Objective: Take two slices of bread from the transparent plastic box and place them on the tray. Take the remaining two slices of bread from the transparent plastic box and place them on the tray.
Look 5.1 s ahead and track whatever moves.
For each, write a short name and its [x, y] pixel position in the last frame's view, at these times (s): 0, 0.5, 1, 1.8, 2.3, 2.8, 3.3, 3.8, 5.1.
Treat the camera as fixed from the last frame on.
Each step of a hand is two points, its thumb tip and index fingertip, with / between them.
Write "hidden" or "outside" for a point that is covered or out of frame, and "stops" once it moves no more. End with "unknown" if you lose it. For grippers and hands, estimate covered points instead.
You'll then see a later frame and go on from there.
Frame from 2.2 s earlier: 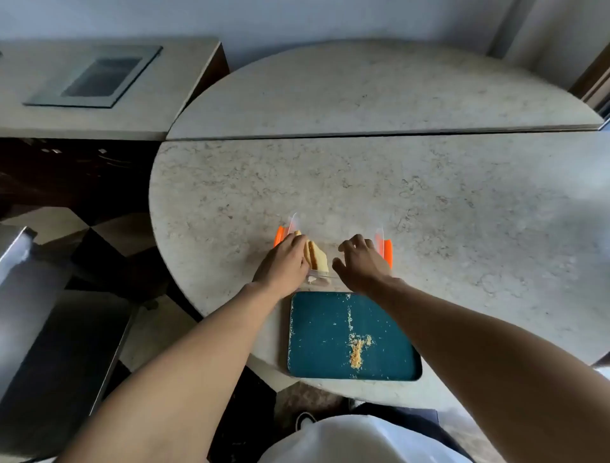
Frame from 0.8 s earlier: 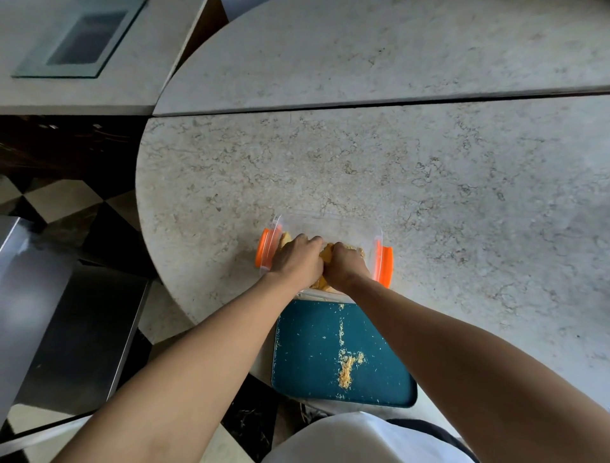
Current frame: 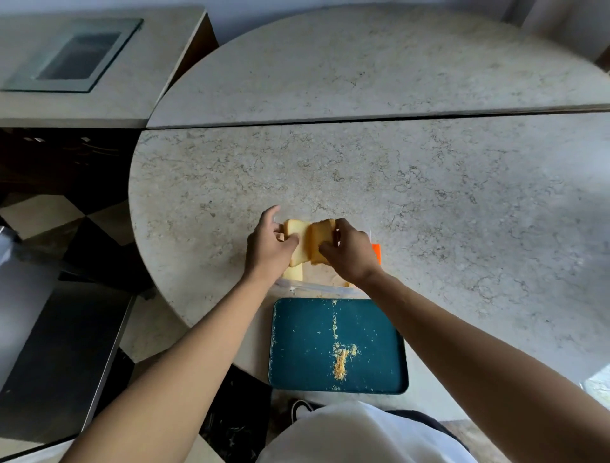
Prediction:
pale bread slice: [297, 241] [281, 277] [295, 341] [303, 327] stops
pale bread slice: [322, 241] [341, 274] [363, 344] [372, 322] stops
pale bread slice: hidden [276, 254] [276, 254] [276, 254] [276, 254] [280, 243] [288, 243] [298, 246] [305, 355]
brown crust bread slice: [294, 271] [294, 271] [294, 271] [294, 271] [294, 271] [291, 253] [302, 255] [312, 257] [367, 349]
left hand: [296, 235]/[280, 207] [268, 272]/[263, 261] [282, 334]/[277, 325] [285, 312]/[282, 315] [279, 281]/[283, 286] [277, 259]/[282, 232] [288, 254]/[287, 246] [293, 252]/[292, 234] [295, 352]/[290, 333]
right hand: [326, 243]/[331, 237] [351, 273]/[350, 267] [372, 345]/[372, 338] [390, 327]/[392, 311] [349, 298]/[344, 291] [285, 266]/[293, 249] [297, 269]/[305, 255] [317, 261]/[322, 258] [378, 359]/[377, 351]

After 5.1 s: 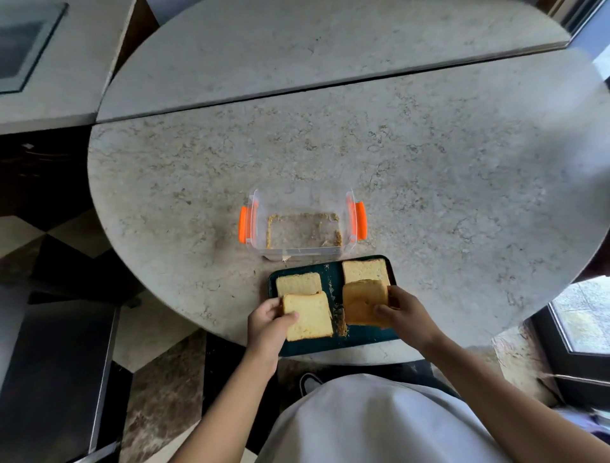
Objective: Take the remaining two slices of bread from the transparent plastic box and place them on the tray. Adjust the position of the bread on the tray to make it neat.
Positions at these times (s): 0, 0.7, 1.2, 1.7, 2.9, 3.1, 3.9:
pale bread slice: [308, 316] [310, 319] [303, 322] [303, 319] [299, 331] [300, 330] [304, 332]
left hand: [297, 318]/[289, 302] [287, 319]/[277, 307] [285, 307]/[281, 289] [283, 315]/[280, 286] [289, 321]/[278, 306] [293, 323]/[281, 308] [304, 332]/[302, 318]
right hand: [377, 308]/[375, 302] [384, 300]/[392, 286] [311, 305]/[316, 284] [305, 305]/[312, 280] [307, 322]/[313, 297] [308, 323]/[315, 298] [320, 328]/[324, 307]

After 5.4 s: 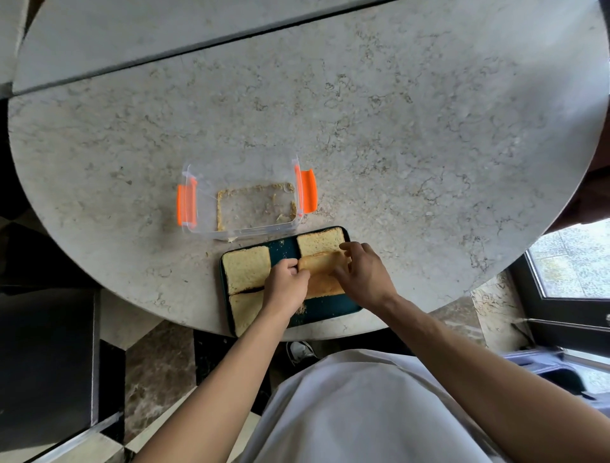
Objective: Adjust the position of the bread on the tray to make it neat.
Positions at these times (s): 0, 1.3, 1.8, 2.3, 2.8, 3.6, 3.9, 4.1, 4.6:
brown crust bread slice: [322, 273] [331, 292] stops
left hand: [303, 270]/[296, 259] [315, 288]/[316, 291] [313, 283]/[315, 284] [311, 279]/[306, 269] [274, 314]/[273, 282] [260, 320]/[255, 285] [264, 328]/[255, 292] [265, 331]/[254, 297] [258, 314]/[255, 318]
right hand: [336, 264]/[343, 246] [345, 279]/[347, 280] [347, 275]/[349, 271] [337, 286]/[341, 271] [330, 307]/[316, 277] [313, 310]/[312, 287] [316, 305]/[314, 286] [318, 305]/[315, 284] [318, 297]/[326, 281]

